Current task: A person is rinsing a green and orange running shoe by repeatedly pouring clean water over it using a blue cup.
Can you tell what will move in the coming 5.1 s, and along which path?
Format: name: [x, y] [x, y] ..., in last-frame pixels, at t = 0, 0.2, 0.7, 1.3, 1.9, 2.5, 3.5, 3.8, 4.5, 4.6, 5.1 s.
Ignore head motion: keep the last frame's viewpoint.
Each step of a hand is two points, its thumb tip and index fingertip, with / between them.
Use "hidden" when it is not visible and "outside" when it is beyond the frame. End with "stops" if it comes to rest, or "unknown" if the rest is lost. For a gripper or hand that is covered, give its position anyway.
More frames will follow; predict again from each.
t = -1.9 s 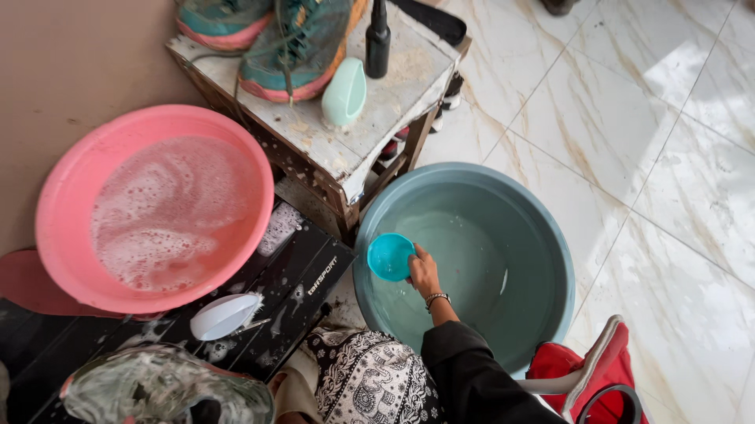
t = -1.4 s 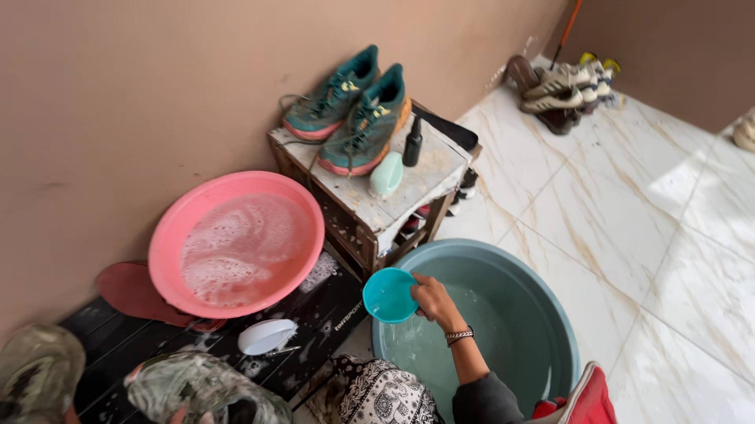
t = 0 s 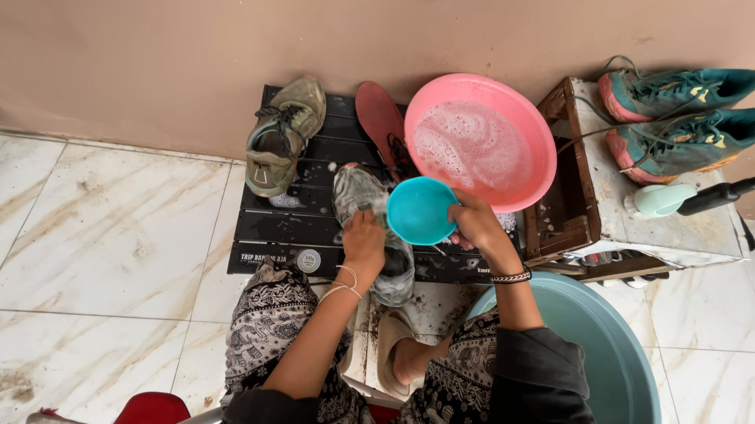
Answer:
blue plastic cup: [422, 211] [420, 213] [417, 214] [419, 213] [397, 204] [409, 192] [424, 178] [425, 165] [422, 159] [427, 160] [411, 144]
left hand: [374, 233]/[375, 235] [370, 237]/[374, 234] [370, 240]/[375, 226] [371, 250]/[382, 228] [373, 234]/[387, 217] [369, 239]/[373, 236] [380, 194]/[373, 177] [371, 192]/[370, 189] [413, 228]/[365, 217] [407, 213]/[356, 216] [367, 201]/[338, 201]
right hand: [450, 218]/[436, 207] [449, 221]/[437, 212] [444, 221]/[432, 213] [447, 223]/[434, 213] [421, 220]/[413, 199] [430, 212]/[427, 186] [450, 192]/[446, 162] [449, 183]/[449, 155] [440, 178]/[448, 154] [445, 177]/[455, 153] [428, 165]/[440, 130]

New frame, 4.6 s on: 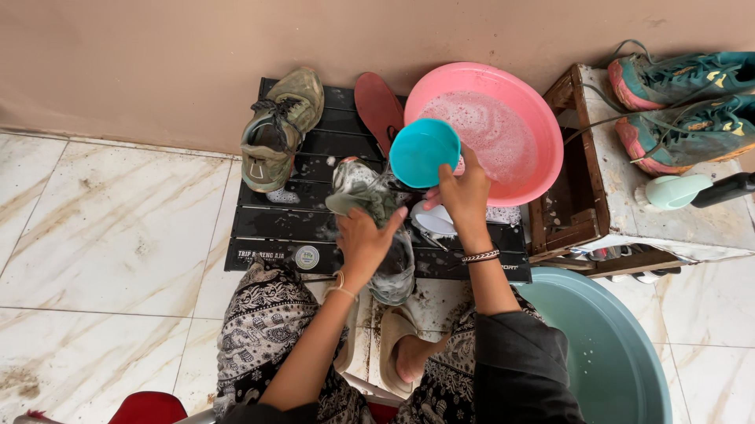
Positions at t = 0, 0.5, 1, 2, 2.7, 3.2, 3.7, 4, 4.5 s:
blue plastic cup: [425, 153] [408, 136] [407, 128] [416, 114] [445, 137] [421, 152] [437, 144] [430, 151] [419, 166]
green and orange running shoe: [377, 224] [380, 228] [377, 225] [373, 191] [382, 182] [356, 199] [364, 212] [367, 219] [366, 213]
left hand: [404, 209]/[353, 212] [365, 196]/[335, 196] [348, 183]/[332, 182] [338, 141]/[327, 133] [335, 153]/[323, 137] [310, 170]/[317, 175] [319, 189]/[341, 192] [319, 202]/[335, 231] [342, 202]/[309, 220]
right hand: [443, 170]/[454, 145] [426, 158]/[438, 122] [427, 150]/[438, 113] [452, 139]/[463, 87] [444, 155]/[461, 140] [426, 171]/[437, 158] [438, 170]/[440, 158] [440, 173]/[442, 158] [442, 179]/[443, 163]

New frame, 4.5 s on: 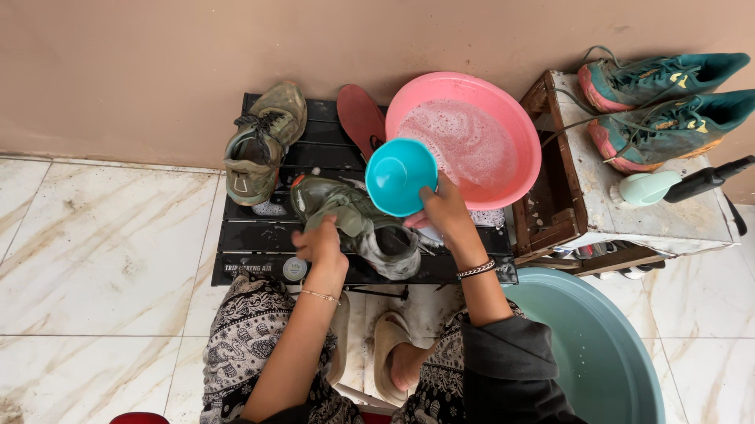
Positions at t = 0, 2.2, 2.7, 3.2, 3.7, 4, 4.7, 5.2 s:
blue plastic cup: [401, 177] [500, 323] [574, 302] [609, 241] [442, 203] [398, 187] [377, 156] [427, 176]
green and orange running shoe: [354, 224] [369, 227] [369, 227] [353, 226] [363, 225] [357, 227] [370, 225] [364, 217]
right hand: [423, 189]/[425, 173] [510, 343]/[515, 330] [588, 325]/[590, 307] [643, 269]/[641, 242] [474, 222]/[461, 206] [421, 202]/[417, 177] [399, 168]/[399, 147] [450, 188]/[446, 161]

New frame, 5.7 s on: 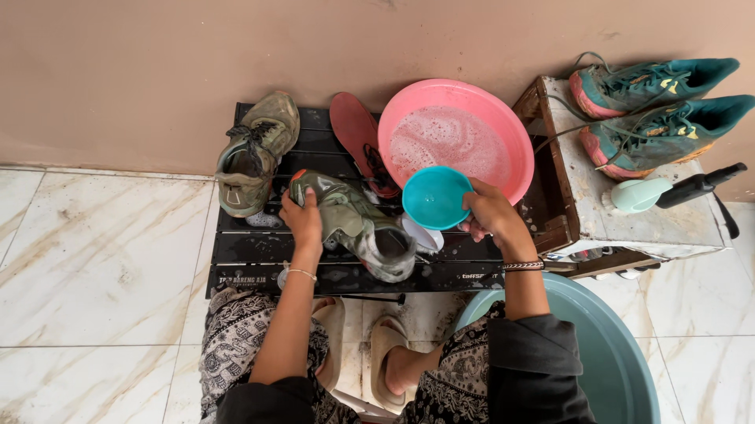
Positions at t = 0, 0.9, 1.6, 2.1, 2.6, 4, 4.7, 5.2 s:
blue plastic cup: [436, 198] [428, 217] [440, 222] [446, 224] [430, 215] [422, 207] [388, 199] [357, 178]
green and orange running shoe: [350, 224] [347, 228] [349, 227] [353, 229] [348, 226] [365, 242] [356, 254] [363, 254]
left hand: [310, 190]/[290, 191] [402, 271]/[386, 262] [396, 252]/[386, 255] [424, 262]/[386, 256] [372, 264]/[359, 277] [364, 277]/[379, 269] [338, 260]/[384, 270] [352, 271]/[395, 275]
right hand: [465, 207]/[454, 187] [458, 214]/[441, 193] [472, 214]/[457, 194] [475, 215]/[461, 196] [463, 209]/[445, 184] [453, 203]/[437, 171] [418, 200]/[405, 164] [394, 185]/[367, 151]

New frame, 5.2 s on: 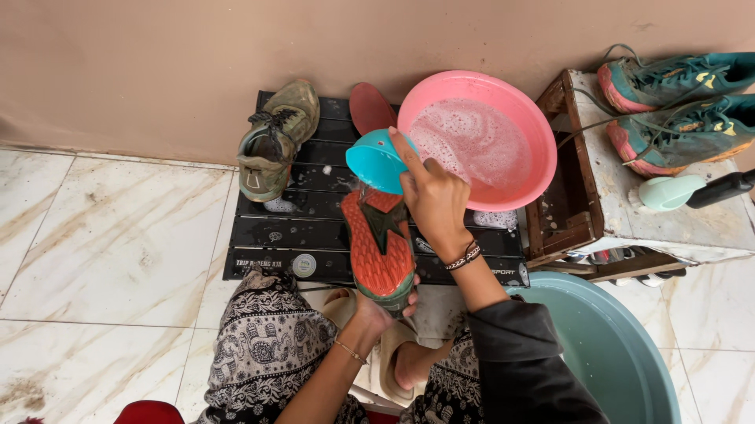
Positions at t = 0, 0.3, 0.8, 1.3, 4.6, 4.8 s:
blue plastic cup: [381, 160] [398, 150] [446, 204] [452, 218] [596, 289] [607, 273]
green and orange running shoe: [380, 244] [379, 239] [373, 211] [368, 216] [393, 196] [393, 196]
left hand: [369, 259]/[412, 266] [355, 248]/[397, 255] [342, 238]/[345, 230] [362, 227]/[367, 237] unknown
right hand: [418, 169]/[392, 132] [442, 164]/[417, 130] [474, 205]/[465, 187] [478, 211]/[476, 195] [619, 315]/[614, 291] [638, 301]/[628, 275]

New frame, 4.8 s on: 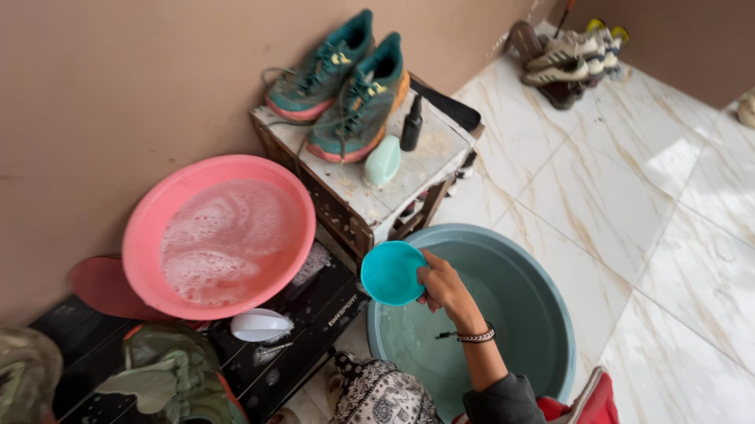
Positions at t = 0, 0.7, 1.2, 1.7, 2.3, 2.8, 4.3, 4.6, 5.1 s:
blue plastic cup: [394, 273] [237, 356] [191, 399] outside [157, 357] [157, 361] [148, 355] [142, 365] [157, 337]
green and orange running shoe: [179, 377] [187, 407] outside outside outside outside outside outside outside
right hand: [423, 281]/[409, 257] [271, 344]/[240, 316] [216, 380]/[194, 362] [213, 404]/[193, 386] [184, 353]/[171, 327] [183, 354]/[168, 322] [180, 352]/[169, 317] [175, 360]/[165, 325] [191, 342]/[183, 303]

